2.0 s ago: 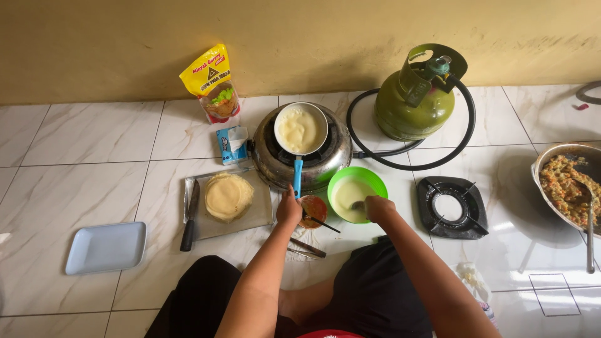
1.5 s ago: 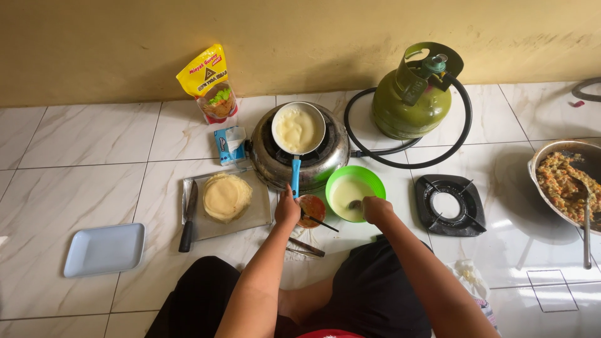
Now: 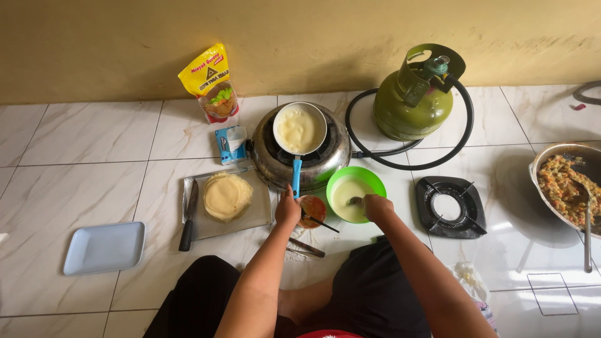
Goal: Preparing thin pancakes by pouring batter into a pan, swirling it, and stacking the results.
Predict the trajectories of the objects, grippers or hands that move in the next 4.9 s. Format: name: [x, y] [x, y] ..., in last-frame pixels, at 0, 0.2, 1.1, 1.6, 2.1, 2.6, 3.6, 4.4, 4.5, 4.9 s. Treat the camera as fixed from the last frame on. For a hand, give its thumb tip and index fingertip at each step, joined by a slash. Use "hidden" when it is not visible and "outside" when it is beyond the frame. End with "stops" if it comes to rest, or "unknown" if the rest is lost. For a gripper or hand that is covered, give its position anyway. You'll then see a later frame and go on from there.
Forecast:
right hand: [366, 214]/[367, 210] [359, 218]/[361, 215] [361, 217]/[363, 213] [361, 213]/[365, 212] [362, 216]/[364, 214] [359, 219]/[361, 216] [360, 219]/[360, 216] [365, 217]/[367, 215] [362, 212]/[364, 213] [355, 227]/[359, 223]

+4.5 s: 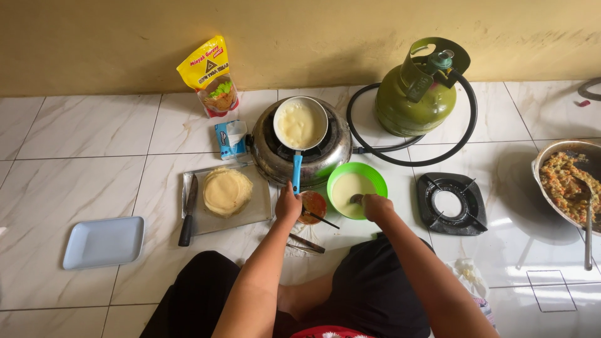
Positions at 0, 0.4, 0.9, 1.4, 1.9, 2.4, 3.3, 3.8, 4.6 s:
small frying pan with blue handle: [300, 127] [301, 127] [299, 127] [300, 128] [229, 148] [217, 182] [219, 186] [254, 137] [300, 138]
dark brown ladle: [360, 200] [354, 203] [354, 207] [354, 207] [354, 207] [354, 207] [354, 207] [354, 207] [344, 204]
thin cooked pancake: [298, 124] [298, 125] [295, 125] [296, 126] hidden hidden hidden [220, 191] [220, 191]
left hand: [298, 195]/[289, 182] [301, 190]/[291, 182] [306, 189]/[293, 182] [285, 210]/[279, 202] [242, 217]/[235, 210] [223, 226]/[214, 224] [249, 224]/[246, 229] [269, 194]/[266, 196] [306, 187]/[307, 195]
right hand: [363, 208]/[365, 208] [355, 222]/[360, 219] [307, 184]/[312, 182] [299, 172]/[303, 176] [275, 197]/[281, 190] [273, 201]/[269, 199] [278, 198]/[273, 195] [274, 194]/[276, 193] [341, 206]/[351, 203]

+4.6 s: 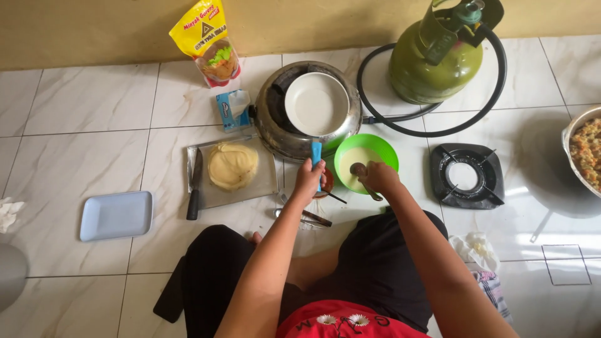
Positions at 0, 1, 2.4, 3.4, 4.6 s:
small frying pan with blue handle: [316, 108] [326, 118] [348, 133] [333, 126] [313, 140]
dark brown ladle: [362, 177] [370, 172] [375, 122] [380, 177] [373, 185]
left hand: [323, 160]/[324, 169] [312, 170]/[310, 176] [325, 182]/[323, 186] [323, 175]/[320, 182] [313, 169]/[317, 172]
right hand: [360, 180]/[370, 177] [379, 177]/[376, 180] [405, 136]/[401, 132] [393, 182]/[388, 179] [315, 166]/[314, 176]

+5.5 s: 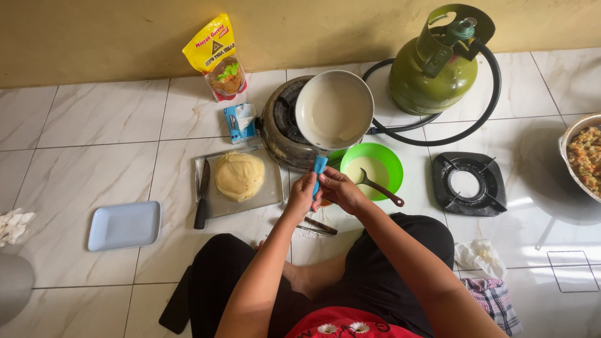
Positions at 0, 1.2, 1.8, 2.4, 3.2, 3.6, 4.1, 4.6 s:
small frying pan with blue handle: [334, 114] [310, 133] [317, 129] [323, 142] [309, 113] [318, 106] [315, 98] [307, 98]
left hand: [313, 172]/[321, 185] [317, 174]/[322, 186] [321, 195]/[315, 198] [318, 196]/[314, 199] [316, 193]/[312, 194] [321, 157]/[318, 144] [318, 151]/[316, 143] [260, 180]/[259, 173]
right hand: [318, 175]/[311, 169] [315, 170]/[313, 177] [334, 168]/[330, 178] [351, 168]/[356, 179] [320, 157]/[328, 161] [320, 146]/[329, 149] [321, 144]/[331, 140] [273, 173]/[270, 167]

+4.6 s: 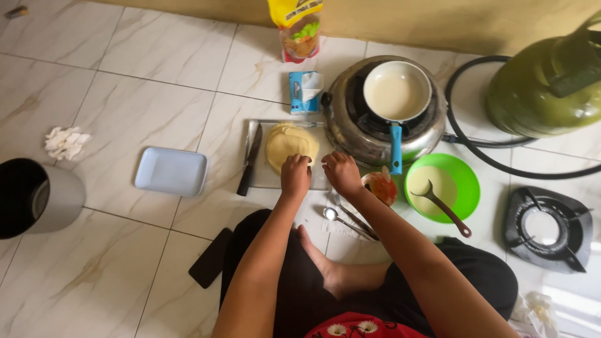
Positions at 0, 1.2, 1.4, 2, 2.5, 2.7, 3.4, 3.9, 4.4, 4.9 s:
thin cooked pancake: [292, 146] [302, 148] [304, 139] [299, 128] [294, 145] [291, 121] [295, 147] [290, 143] [289, 143] [283, 155]
left hand: [308, 170]/[309, 163] [298, 143]/[298, 143] [298, 131]/[298, 132] [286, 123]/[289, 120] [281, 128]/[282, 127] [277, 129]/[279, 127] [303, 169]/[298, 163] [301, 161]/[297, 160] [303, 161]/[300, 163] [322, 158]/[320, 159]
right hand: [325, 167]/[324, 162] [313, 144]/[315, 145] [314, 130]/[315, 130] [304, 117]/[305, 117] [300, 123]/[300, 122] [296, 119]/[296, 120] [315, 155]/[315, 152] [306, 151]/[311, 151] [308, 157]/[313, 153] [327, 151]/[329, 146]

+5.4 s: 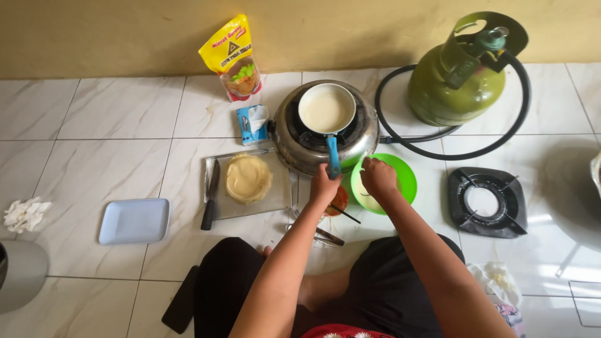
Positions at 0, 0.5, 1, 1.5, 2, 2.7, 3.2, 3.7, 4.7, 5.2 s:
dark brown ladle: [370, 192] [373, 185] [373, 181] [377, 193] [385, 182] [379, 187] [379, 186] [379, 182] stops
left hand: [343, 175]/[330, 167] [338, 167]/[328, 170] [329, 168]/[322, 167] [320, 168]/[317, 165] [308, 160]/[301, 157] [305, 160]/[301, 158] [313, 169]/[310, 165] [321, 173]/[319, 169] [290, 158]/[290, 155] [312, 167]/[310, 164]
right hand: [364, 172]/[366, 168] [393, 194]/[391, 191] [387, 187]/[383, 183] [387, 203]/[386, 202] [394, 196]/[397, 193] [385, 194]/[389, 194] [384, 195]/[387, 194] [385, 192]/[389, 190] stops

